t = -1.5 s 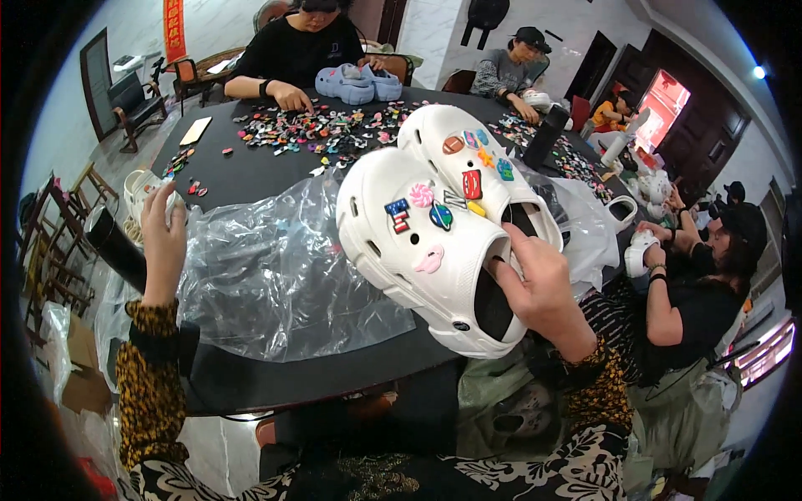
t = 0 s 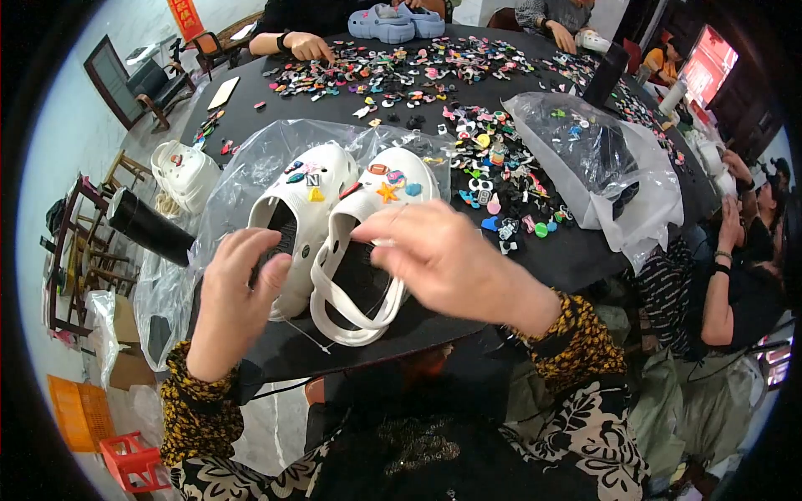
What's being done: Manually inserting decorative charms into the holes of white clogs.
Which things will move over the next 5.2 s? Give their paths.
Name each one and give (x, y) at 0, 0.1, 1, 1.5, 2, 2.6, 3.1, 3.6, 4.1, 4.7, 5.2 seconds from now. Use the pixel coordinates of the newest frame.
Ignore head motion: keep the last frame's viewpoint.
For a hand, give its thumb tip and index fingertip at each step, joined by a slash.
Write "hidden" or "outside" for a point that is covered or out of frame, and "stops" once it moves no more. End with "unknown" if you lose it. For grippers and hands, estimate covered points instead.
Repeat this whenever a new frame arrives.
white clog with starfish charm: (373, 232) (373, 232) (383, 232) (364, 237) (381, 255) (382, 249) (380, 255) (382, 254) (388, 250) stops
white clog with letter N charm: (298, 213) (298, 213) (305, 193) (312, 170) (338, 188) stops
left hand: (286, 259)/(272, 237) (299, 262)/(281, 240) (323, 233)/(298, 236) (281, 229)/(271, 229) (304, 243)/(308, 214) (326, 268)/(316, 210) (333, 269)/(315, 213) (333, 268)/(316, 214) (320, 267)/(308, 218) stops
right hand: (383, 255)/(370, 235) (403, 231)/(389, 215) (750, 327)/(752, 233) (773, 299)/(775, 221) (572, 161)/(560, 136) (456, 253)/(454, 212) (437, 270)/(436, 230) (440, 269)/(439, 229) (547, 241)/(547, 225) (540, 238)/(545, 221) (553, 230)/(554, 224)

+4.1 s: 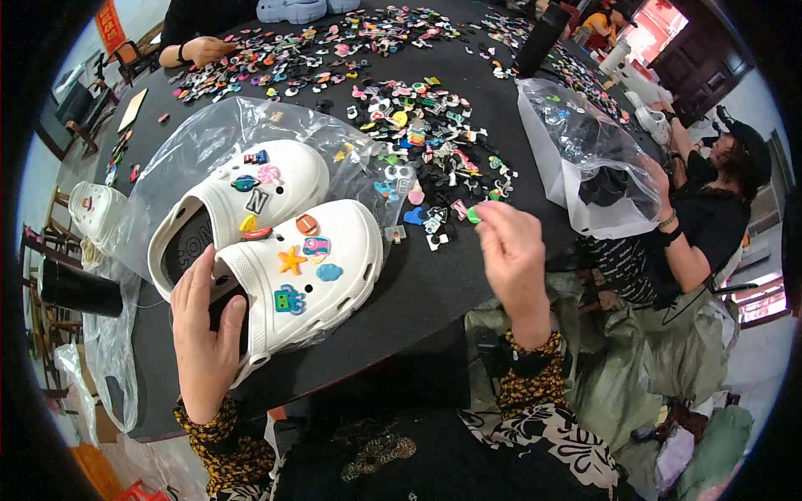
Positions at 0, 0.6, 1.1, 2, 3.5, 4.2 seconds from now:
round green charm: (474, 215) (473, 213) (480, 209) (483, 209) (449, 237) (315, 282)
right hand: (483, 228)/(481, 210) (475, 221)/(479, 202) (489, 209)/(490, 202) (492, 213)/(493, 205) (455, 240)/(456, 230) (327, 290)/(320, 272)

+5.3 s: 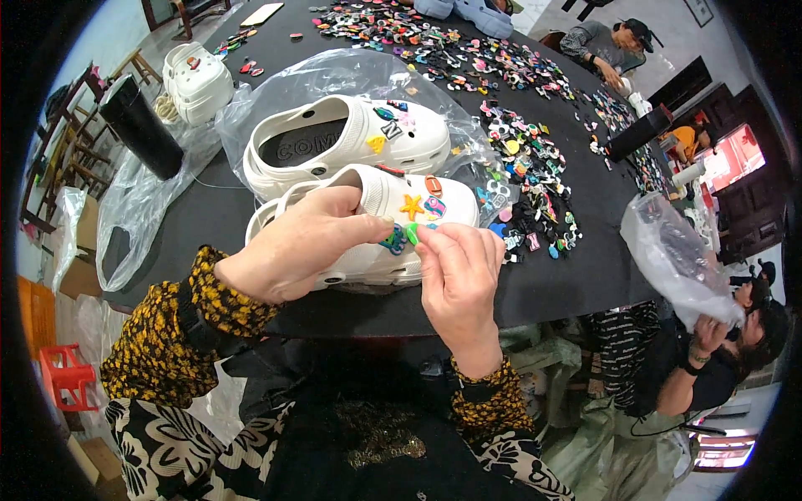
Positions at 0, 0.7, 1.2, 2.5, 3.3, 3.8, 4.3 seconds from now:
left hand: (392, 224)/(404, 212) (393, 236)/(408, 193) (383, 243)/(400, 204) (388, 246)/(395, 208) (291, 134)/(320, 128) outside (330, 106)/(325, 134)

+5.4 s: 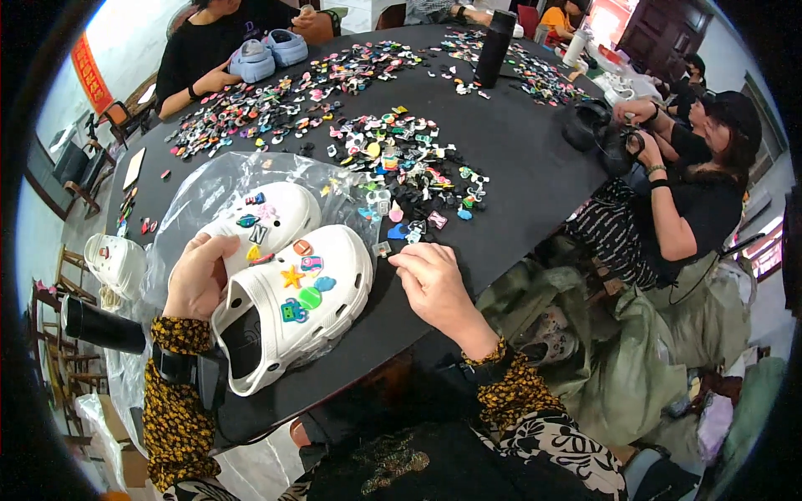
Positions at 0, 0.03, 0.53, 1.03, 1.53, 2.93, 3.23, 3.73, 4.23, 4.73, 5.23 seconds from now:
black and white number charm: hidden hidden hidden hidden hidden (392, 198) (392, 198) (392, 198) (398, 188) (405, 178) (394, 185)
right hand: (401, 270)/(395, 262) (401, 270)/(396, 261) (402, 269)/(397, 261) (403, 267)/(397, 259) (406, 269)/(401, 259) (396, 192)/(388, 184) (400, 194)/(398, 191) (404, 197)/(397, 196) (400, 202)/(402, 200) (406, 167)/(412, 173) (406, 181)/(410, 182)

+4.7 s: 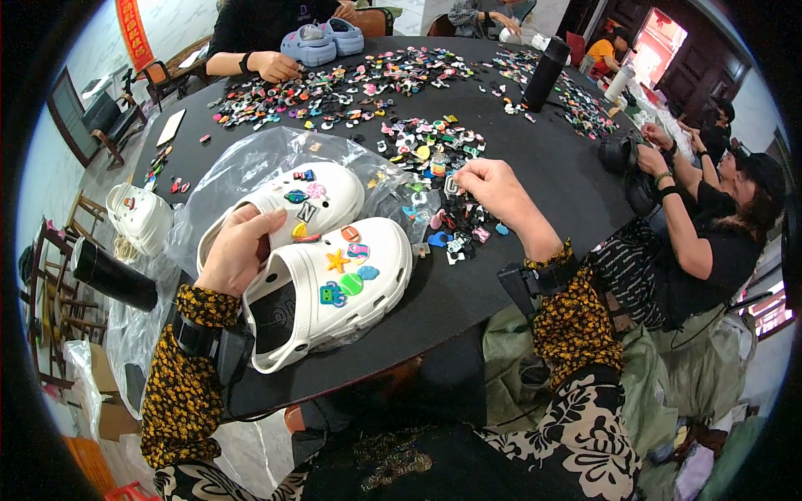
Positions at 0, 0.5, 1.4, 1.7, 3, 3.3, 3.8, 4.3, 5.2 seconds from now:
white clog with letter N charm: (288, 209) (288, 209) (290, 210) (290, 208) (288, 209) (289, 208) (288, 208) (286, 209) (271, 220)
black and white number charm: (451, 185) (439, 190) (418, 199) (418, 199) (418, 199) (418, 199) (418, 199) (418, 199) hidden
blue charm: (437, 238) (437, 238) (437, 238) (437, 238) (456, 195) (460, 187) (445, 205) (439, 210) hidden
left hand: (278, 213)/(291, 203) (279, 212)/(291, 201) (277, 211)/(289, 202) (281, 213)/(294, 197) (274, 210)/(285, 201) (279, 209)/(290, 198) (277, 208)/(286, 201) (278, 213)/(288, 201) (301, 214)/(310, 216)
right hand: (454, 175)/(458, 182) (451, 189)/(454, 190) (439, 209)/(440, 208) (434, 218)/(434, 215) (463, 203)/(457, 197) (464, 193)/(458, 191) (452, 228)/(448, 218) (452, 218)/(453, 215) (296, 179)/(299, 177)

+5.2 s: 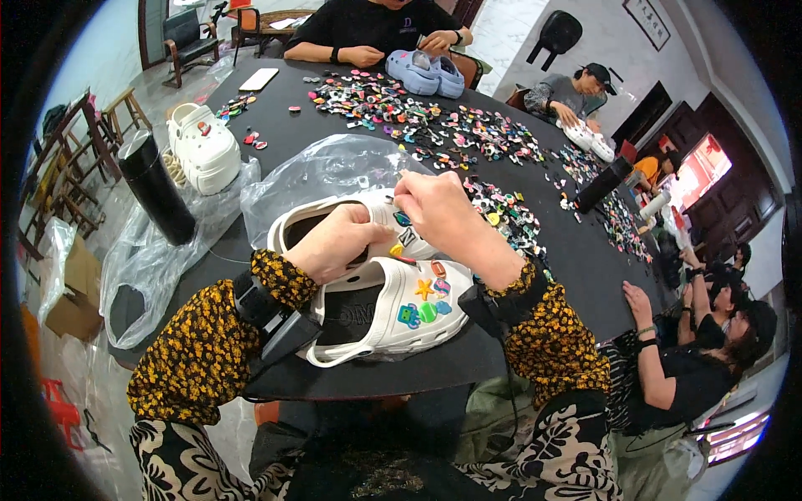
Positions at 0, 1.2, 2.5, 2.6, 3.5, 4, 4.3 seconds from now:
white clog with letter N charm: (357, 222) (358, 224) (357, 223) (357, 223) (373, 223) (375, 218) (375, 216)
left hand: (390, 229)/(394, 234) (396, 234)/(396, 241) (390, 241)/(384, 255) (390, 243)/(383, 255) (392, 232)/(400, 230) (359, 230)/(356, 218) (346, 290)/(346, 224)
right hand: (400, 197)/(400, 196) (411, 198)/(406, 200) (417, 228)/(398, 214) (417, 225)/(397, 215) (501, 257)/(480, 247) (512, 335)/(500, 326) (505, 335)/(494, 325)

